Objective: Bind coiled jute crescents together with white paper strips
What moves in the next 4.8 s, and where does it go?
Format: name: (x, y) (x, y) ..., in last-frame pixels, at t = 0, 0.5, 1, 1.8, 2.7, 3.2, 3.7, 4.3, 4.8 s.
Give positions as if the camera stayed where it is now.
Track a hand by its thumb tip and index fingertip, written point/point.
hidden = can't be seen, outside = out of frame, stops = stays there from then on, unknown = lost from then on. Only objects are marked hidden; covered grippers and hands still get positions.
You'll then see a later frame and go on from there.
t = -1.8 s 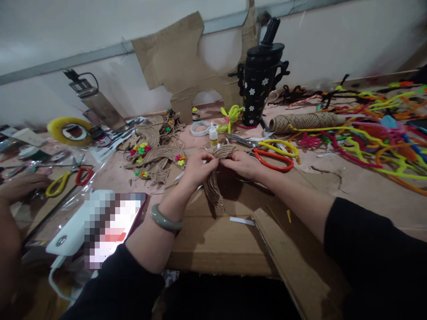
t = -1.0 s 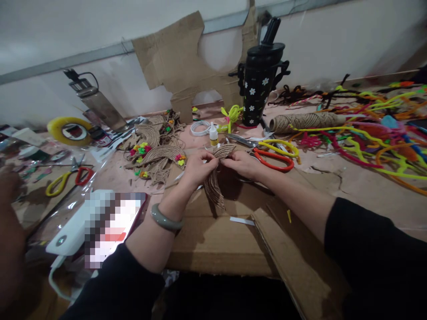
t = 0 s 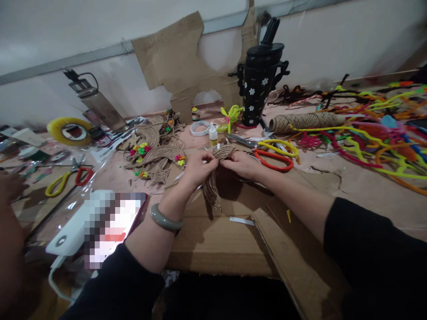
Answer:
coiled jute crescent: (215, 163) (215, 163) (215, 163) (214, 164) (213, 165) (210, 167) (218, 131) (211, 137) (212, 140)
left hand: (216, 161)/(215, 164) (216, 161)/(215, 164) (216, 161)/(217, 163) (215, 160)/(215, 158) (218, 156)/(215, 154) (217, 155)/(216, 151) (200, 143)/(198, 140) (218, 151)/(213, 159) (220, 157)/(216, 163)
right hand: (222, 163)/(218, 166) (223, 163)/(219, 166) (222, 162)/(219, 167) (221, 161)/(220, 166) (222, 159)/(222, 160) (224, 148)/(225, 146) (232, 144)/(236, 142) (219, 164)/(217, 158) (220, 160)/(221, 158)

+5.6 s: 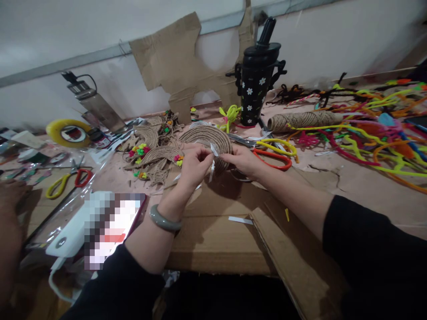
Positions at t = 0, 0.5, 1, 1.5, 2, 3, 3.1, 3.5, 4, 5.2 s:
small white paper strip: (213, 150) (211, 150) (210, 149) (210, 149) (209, 150) (210, 150) (210, 150) (211, 151) (211, 150) (203, 145)
left hand: (213, 156)/(213, 158) (213, 158)/(213, 161) (211, 159)/(213, 160) (213, 158)/(213, 160) (211, 160)/(213, 161) (210, 161)/(213, 163) (210, 160)/(212, 163) (211, 158)/(212, 160) (208, 155)/(209, 156) (202, 143)/(199, 152)
right hand: (218, 158)/(218, 158) (219, 161)/(219, 165) (220, 162)/(220, 165) (220, 162)/(222, 166) (219, 162)/(221, 166) (219, 162)/(220, 166) (219, 161)/(219, 165) (218, 162)/(218, 162) (219, 161)/(219, 158) (225, 154)/(224, 148)

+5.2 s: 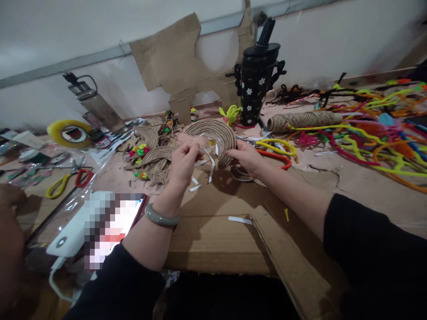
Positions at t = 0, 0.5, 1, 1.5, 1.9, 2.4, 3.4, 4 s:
coiled jute crescent: (222, 132) (215, 133) (214, 136) (214, 135) (219, 135) (205, 170) (204, 171) (198, 162)
spool of jute twine: (302, 120) (302, 120) (302, 120) (302, 120) (302, 120) (302, 120) (286, 123) (298, 122)
left hand: (201, 143)/(198, 153) (199, 140)/(196, 146) (198, 140)/(194, 147) (180, 134)/(189, 143) (198, 145)/(196, 147) (217, 161)/(218, 160) (210, 152)/(210, 150) (197, 143)/(196, 142)
right hand: (225, 154)/(224, 148) (222, 158)/(220, 150) (220, 162)/(217, 156) (225, 159)/(221, 150) (235, 143)/(232, 136) (222, 154)/(220, 151) (296, 127)/(291, 125) (270, 154)/(275, 150)

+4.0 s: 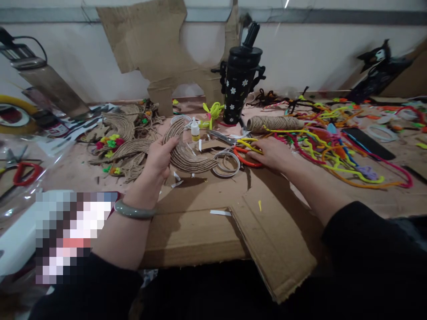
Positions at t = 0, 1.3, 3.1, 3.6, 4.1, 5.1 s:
coiled jute crescent: (180, 157) (181, 157) (173, 196) (179, 176) (188, 149) (216, 170)
scissors with red and yellow handles: (239, 148) (235, 198) stops
spool of jute twine: (272, 124) (272, 124) hidden (278, 134) (263, 123) (263, 123)
left hand: (180, 137)/(179, 137) (176, 134)/(176, 131) (152, 170)/(154, 163) (164, 157)/(168, 148) (177, 129)/(176, 125) (213, 149)/(214, 144)
right hand: (248, 152)/(252, 149) (248, 163)/(240, 159) unknown

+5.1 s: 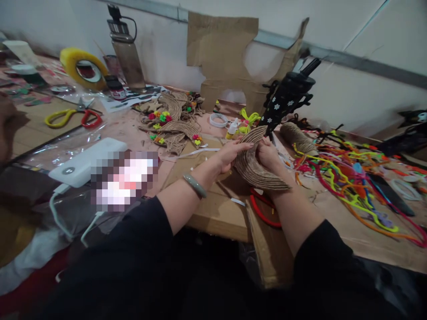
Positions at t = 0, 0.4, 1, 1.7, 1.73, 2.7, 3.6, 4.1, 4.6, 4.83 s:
coiled jute crescent: (249, 165) (247, 168) (238, 165) (229, 144) (229, 144) (245, 144) stops
spool of jute twine: (297, 139) (297, 139) (297, 139) (298, 135) (295, 133) (309, 136) stops
left hand: (254, 146)/(256, 143) (254, 148)/(255, 147) (246, 148)/(246, 148) (227, 127)/(225, 126) (227, 128)/(225, 127) (241, 142)/(239, 141) (239, 142)/(239, 143) (237, 139)/(239, 141) stops
right hand: (249, 135)/(252, 141) (266, 131)/(269, 128) (280, 117)/(280, 113) (358, 88)/(357, 87) (334, 93)/(333, 93) (245, 138)/(241, 137) (242, 141)/(238, 142) (241, 141)/(236, 143) stops

